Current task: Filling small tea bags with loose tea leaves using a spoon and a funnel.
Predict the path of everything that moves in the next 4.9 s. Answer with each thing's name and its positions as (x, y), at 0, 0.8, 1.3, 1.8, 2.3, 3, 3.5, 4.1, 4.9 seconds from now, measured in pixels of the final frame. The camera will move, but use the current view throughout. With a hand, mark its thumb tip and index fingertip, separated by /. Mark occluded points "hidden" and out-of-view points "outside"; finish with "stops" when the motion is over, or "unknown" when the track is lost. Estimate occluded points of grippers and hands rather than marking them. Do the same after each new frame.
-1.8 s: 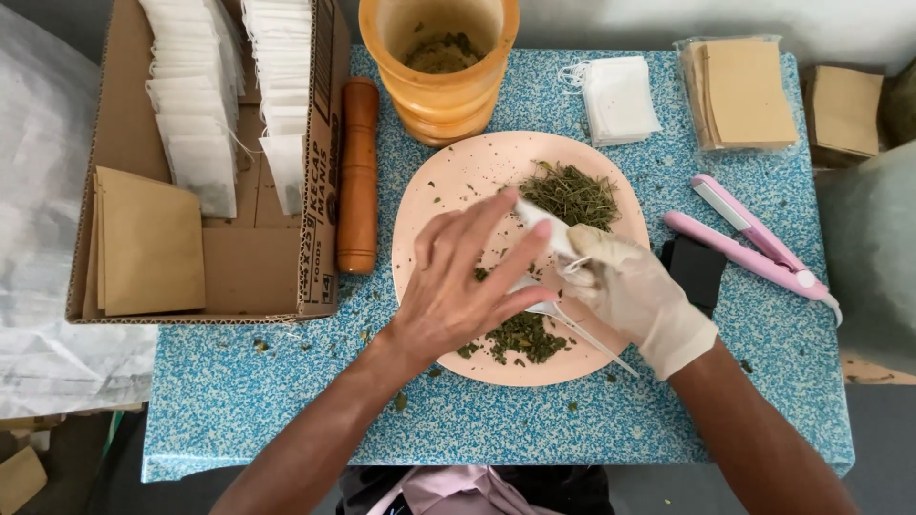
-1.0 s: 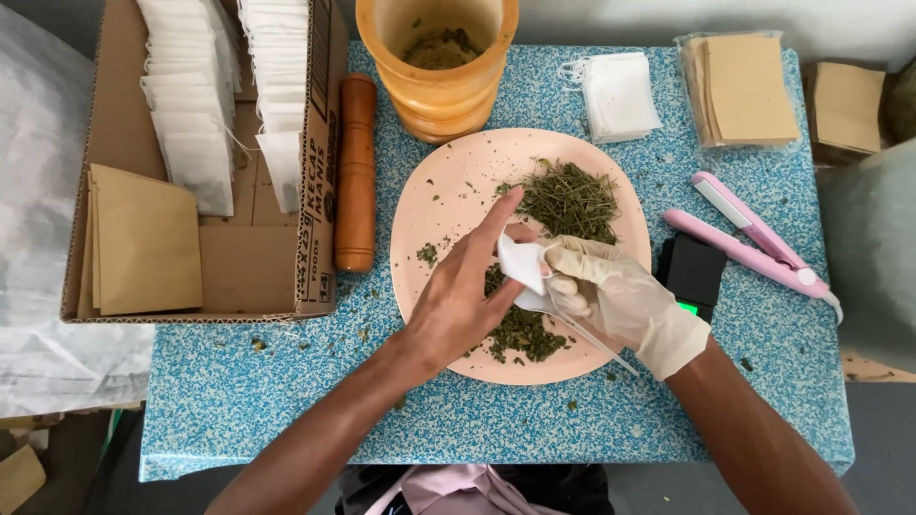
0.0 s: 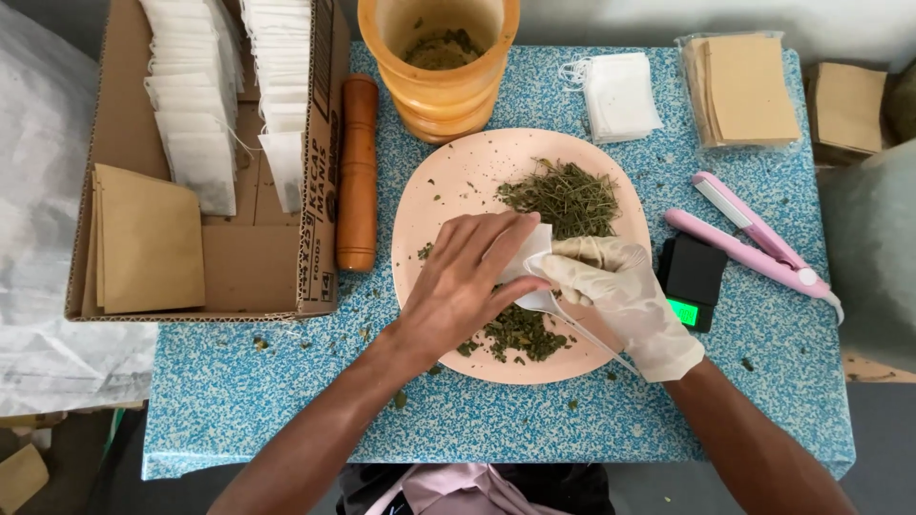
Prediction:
white tea bag: (527, 257) (514, 235) (534, 209) (523, 253) (523, 268) (524, 271) (502, 239) (479, 238) (480, 245)
white plastic spoon: (575, 326) (575, 326) (575, 326) (575, 326) (575, 326) (575, 326) (575, 326) (571, 277) (603, 262)
left hand: (547, 289)/(541, 221) (514, 273)/(544, 268) (554, 306)/(535, 295) (543, 284)/(555, 224) (552, 309)/(544, 219) (548, 301)/(549, 235) (524, 262)/(524, 200) (502, 269)/(489, 194) (504, 274)/(491, 205)
right hand: (545, 266)/(540, 249) (554, 251)/(545, 242) (577, 228)/(572, 224) (536, 266)/(532, 250) (541, 276)/(533, 258) (544, 275)/(539, 295) (561, 278)/(558, 249) (570, 282)/(568, 263) (584, 313)/(571, 256)

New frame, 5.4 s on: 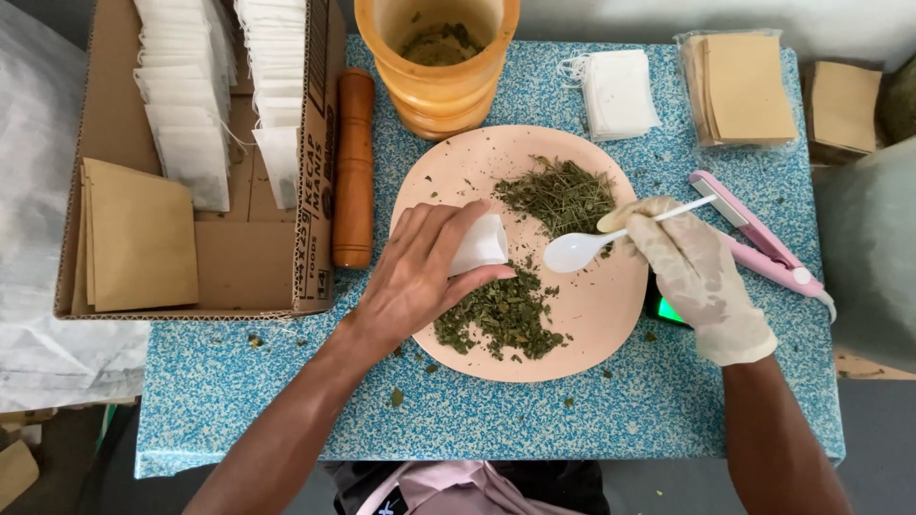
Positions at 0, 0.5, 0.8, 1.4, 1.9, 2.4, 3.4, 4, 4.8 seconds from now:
white tea bag: (479, 245) (484, 250) (483, 251) (496, 264) (494, 259) (485, 244) (487, 250) (492, 258) (498, 262)
white plastic spoon: (625, 232) (583, 256) (590, 249) (612, 235) (565, 241) (621, 214) (573, 240) (615, 220) (605, 227)
left hand: (509, 275)/(493, 204) (508, 281)/(499, 215) (510, 284)/(499, 214) (524, 306)/(504, 229) (523, 300)/(498, 224) (512, 276)/(491, 210) (507, 281)/(499, 212) (517, 294)/(506, 222) (525, 300)/(512, 224)
right hand: (627, 222)/(607, 225) (586, 241)/(567, 264) (605, 225)/(577, 246) (625, 219)/(588, 227) (554, 244)/(534, 231) (631, 211)/(606, 196) (582, 224)/(568, 231) (637, 192)/(611, 206) (616, 211)/(594, 219)

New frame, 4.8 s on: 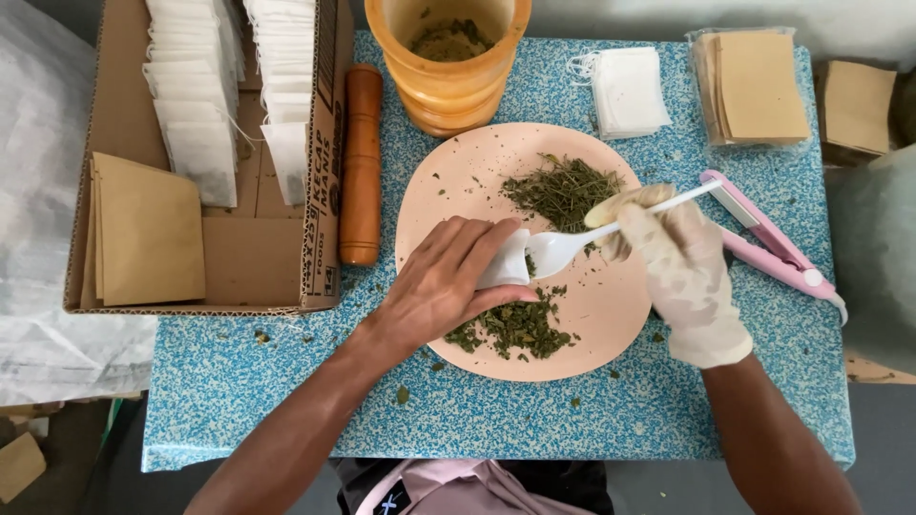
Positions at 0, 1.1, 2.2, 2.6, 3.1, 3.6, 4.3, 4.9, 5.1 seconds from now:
white tea bag: (507, 260) (495, 242) (496, 244) (498, 248) (501, 259) (502, 262) (500, 251) stops
white plastic spoon: (617, 226) (586, 252) (585, 279) (587, 269) (617, 248) (616, 232) (640, 226) (586, 246) (582, 248)
left hand: (533, 299)/(522, 223) (516, 284)/(499, 202) (517, 282)/(507, 203) (519, 284)/(507, 209) (527, 301)/(510, 225) (533, 303)/(508, 227) (524, 283)/(509, 215) stops
right hand: (627, 211)/(604, 218) (592, 247)/(567, 248) (589, 258)/(575, 271) (589, 250)/(579, 259) (624, 229)/(600, 249) (631, 225)/(603, 225) (639, 212)/(638, 215) (601, 231)/(581, 242) (592, 236)/(574, 248)

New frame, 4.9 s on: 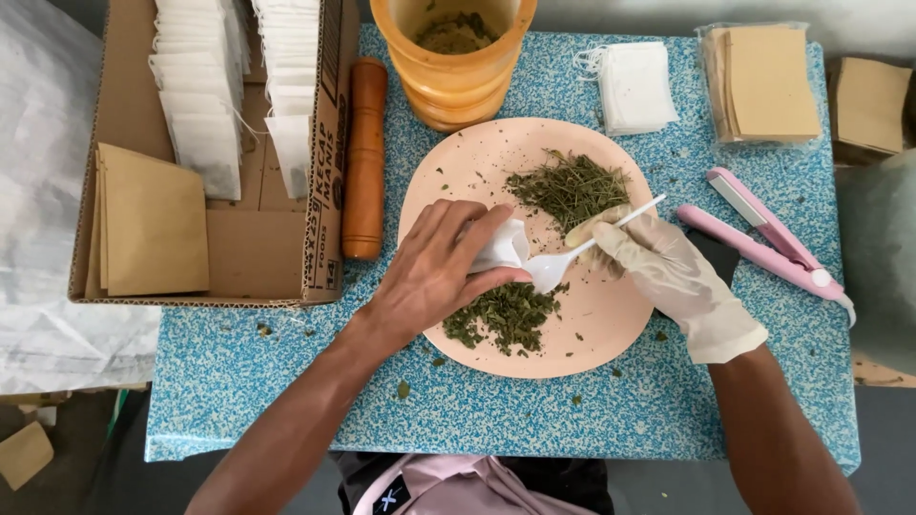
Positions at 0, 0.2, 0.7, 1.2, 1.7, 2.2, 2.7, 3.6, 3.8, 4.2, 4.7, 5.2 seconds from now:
white plastic spoon: (590, 243) (586, 245) (607, 230) (630, 223) (592, 280) (617, 251) (591, 255) (633, 232) (637, 224) (587, 288) (582, 281) (565, 310)
left hand: (522, 279)/(514, 212) (521, 279)/(513, 204) (523, 285)/(516, 207) (532, 296)/(511, 208) (530, 293)/(508, 215) (519, 271)/(494, 198) (513, 259)/(502, 192) (517, 273)/(501, 200) (521, 280)/(507, 203) (522, 269)/(502, 200) (512, 258)/(501, 197) (519, 267)/(511, 203)
right hand: (605, 228)/(585, 239) (596, 233)/(578, 245) (625, 211)/(603, 222) (655, 205)/(618, 215) (587, 280)/(570, 255) (631, 259)/(609, 241) (606, 249)/(574, 252) (654, 213)/(619, 220) (659, 212)/(628, 213) (592, 306)/(582, 277) (581, 304)/(588, 277) (593, 311)/(600, 274)

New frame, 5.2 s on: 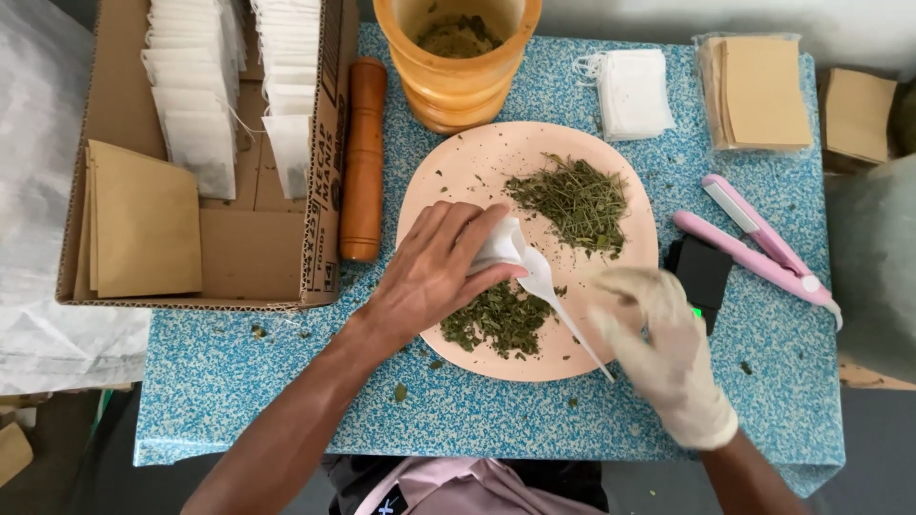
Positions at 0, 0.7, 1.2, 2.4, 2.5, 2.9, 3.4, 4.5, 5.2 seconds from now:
white tea bag: (498, 245) (518, 249) (529, 245) (534, 246) (536, 246) (536, 250) (517, 245) (528, 242) (522, 236)
left hand: (518, 273)/(511, 209) (506, 253)/(513, 236) (507, 247)/(510, 253) (515, 258)/(511, 265) (514, 256)/(507, 264) (514, 255)/(508, 264) (511, 249)/(494, 257) (513, 261)/(509, 258) (511, 258)/(511, 240)
right hand: (591, 317)/(598, 280) (542, 241)/(554, 205) (528, 263)/(540, 242) (527, 265)/(546, 249) (527, 266)/(548, 250) (523, 260)/(546, 247) (517, 252)/(540, 242) (552, 260)/(566, 233) (688, 290)/(690, 263)

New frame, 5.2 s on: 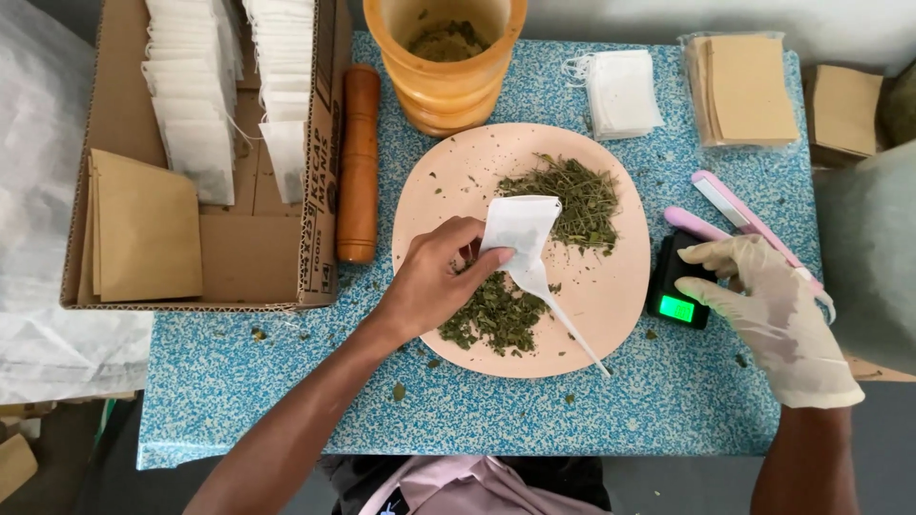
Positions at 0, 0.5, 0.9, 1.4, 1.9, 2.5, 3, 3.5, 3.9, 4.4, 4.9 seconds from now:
white tea bag: (517, 235) (525, 235) (524, 250) (523, 263) (525, 263) (631, 256) (710, 262) (710, 262) (713, 263) (695, 214) (537, 225)
left hand: (505, 256)/(506, 239) (508, 260)/(509, 251) (513, 275)/(513, 264) (511, 263)/(521, 258) (513, 266)/(517, 259) (509, 269)/(516, 261) (511, 269)/(525, 264) (518, 269)/(529, 242) (528, 271)/(535, 249) (562, 287)/(578, 258) (509, 243)/(498, 244)
right hand: (681, 284)/(683, 258) (653, 240)/(643, 224) (547, 236)/(558, 214) (552, 248)/(555, 235) (537, 248)/(539, 230) (673, 250)/(680, 221) (774, 262)/(815, 248) (750, 265)/(774, 268) (750, 260)/(771, 268) (732, 214)/(719, 211) (573, 232)/(580, 185)

